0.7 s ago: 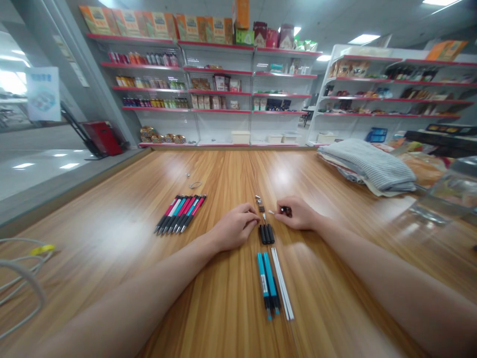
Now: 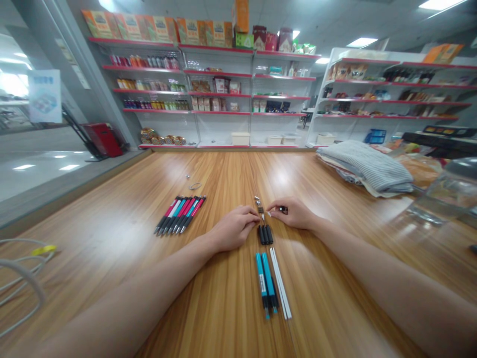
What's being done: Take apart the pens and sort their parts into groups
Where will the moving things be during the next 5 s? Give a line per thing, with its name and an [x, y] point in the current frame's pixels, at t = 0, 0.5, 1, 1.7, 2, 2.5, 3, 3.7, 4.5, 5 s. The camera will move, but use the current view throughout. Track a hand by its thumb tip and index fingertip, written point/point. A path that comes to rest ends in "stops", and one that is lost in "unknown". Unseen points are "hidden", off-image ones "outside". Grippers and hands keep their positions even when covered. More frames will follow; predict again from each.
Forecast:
white pen barrel with black end: [283, 210] [282, 212] [281, 212] [280, 212] [280, 212] [280, 211] [273, 213] [261, 217] [228, 274] [230, 276]
left hand: [257, 223]/[264, 223] [257, 224]/[266, 223] [257, 224]/[267, 223] [256, 224]/[267, 223] [256, 224]/[267, 223] [256, 224]/[267, 224] [256, 223]/[265, 221] [263, 221]/[264, 213] [225, 262]/[224, 247] [224, 256]/[236, 258]
right hand: [273, 214]/[268, 212] [272, 217]/[268, 216] [268, 219]/[267, 217] [268, 216]/[266, 215] [269, 216]/[266, 215] [270, 215]/[267, 214] [280, 192]/[276, 198] [271, 199]/[265, 206] [280, 195]/[273, 199] [279, 197]/[273, 199]

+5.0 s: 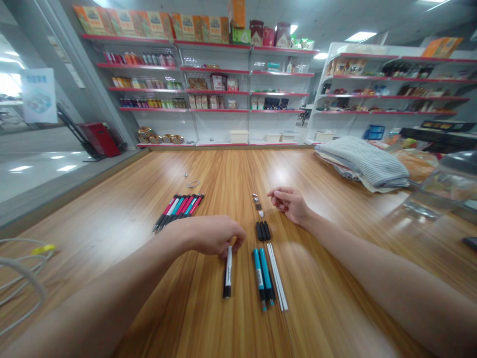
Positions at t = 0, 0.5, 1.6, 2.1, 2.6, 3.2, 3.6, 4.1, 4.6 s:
white pen barrel with black end: [228, 271] [240, 268] [244, 282] [244, 289] [243, 286] [242, 279] [245, 276] [238, 279] [242, 277]
left hand: [222, 252]/[234, 254] [227, 248]/[234, 256] [223, 256]/[231, 267] [228, 263]/[236, 271] [232, 272]/[242, 268] [224, 256]/[230, 267] [230, 256]/[235, 262] [233, 259]/[240, 263] [234, 264]/[238, 253]

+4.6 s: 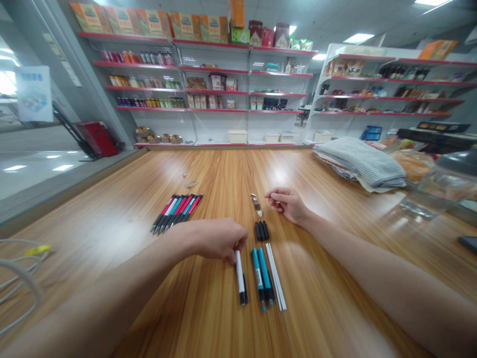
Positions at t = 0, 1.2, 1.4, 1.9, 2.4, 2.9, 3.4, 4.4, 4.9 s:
white pen barrel with black end: [241, 276] [249, 279] [249, 279] [251, 279] [253, 279] [253, 292] [249, 295] [249, 281] [249, 282]
teal pen barrel with barcode label: [258, 278] [258, 278] [258, 278] [258, 278] [259, 277] [260, 288] [258, 294] [256, 282] [256, 282]
teal pen barrel with black clip: [265, 275] [265, 275] [265, 275] [265, 275] [265, 275] [268, 285] [264, 289] [264, 280] [264, 280]
left hand: [232, 264]/[236, 253] [244, 287]/[247, 254] [244, 298]/[243, 256] [248, 304]/[236, 280] [249, 291]/[240, 280] [257, 285]/[267, 282] [256, 287]/[263, 289] [242, 278]/[235, 273] [242, 290]/[230, 278]
right hand: [273, 197]/[268, 198] [272, 197]/[267, 198] [272, 197]/[267, 198] [272, 197]/[268, 199] [272, 197]/[268, 200] [272, 197]/[268, 200] [272, 197]/[268, 200] [275, 241]/[286, 236] [276, 241]/[287, 236]

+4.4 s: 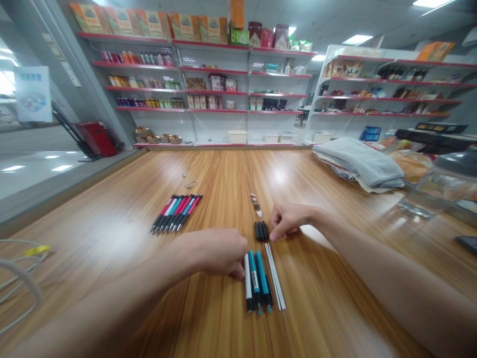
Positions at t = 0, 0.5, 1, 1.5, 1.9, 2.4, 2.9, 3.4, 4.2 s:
white pen barrel with black end: [248, 281] [249, 282] [249, 282] [249, 282] [249, 282] [250, 282] [249, 282] [250, 292] [248, 299]
left hand: [241, 278]/[234, 273] [242, 290]/[229, 278] [241, 309]/[237, 287] [246, 314]/[237, 284] [247, 314]/[236, 286] [250, 315]/[236, 285] [249, 314]/[234, 287] [249, 289]/[266, 288] [254, 277]/[265, 279]
right hand: [274, 241]/[285, 236] [275, 241]/[287, 236] [287, 279]/[308, 275] [282, 304]/[309, 288] [281, 307]/[302, 287] [278, 306]/[295, 288] [273, 302]/[294, 288] [288, 294]/[306, 287] [282, 283]/[304, 285]

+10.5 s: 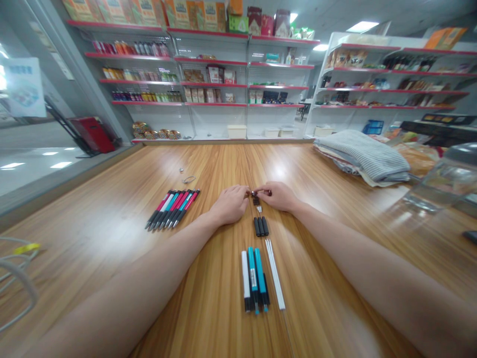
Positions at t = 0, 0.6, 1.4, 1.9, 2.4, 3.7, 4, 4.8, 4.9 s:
red pen with black grip: [187, 208] [187, 208] [187, 208] [187, 208] [187, 208] [187, 208] [196, 193] [201, 194] [202, 192]
left hand: [247, 199]/[251, 195] [247, 199]/[253, 196] [247, 199]/[253, 196] [246, 199]/[251, 194] [245, 198]/[250, 193] [224, 215]/[220, 214] [193, 199]/[188, 199] [193, 204]/[193, 203] [196, 200]/[197, 199]
right hand: [261, 194]/[255, 192] [260, 195]/[255, 192] [259, 195]/[255, 192] [259, 195]/[255, 193] [259, 195]/[255, 193] [285, 203]/[282, 204] [286, 204]/[283, 205] [285, 202]/[281, 202] [285, 201]/[280, 200]

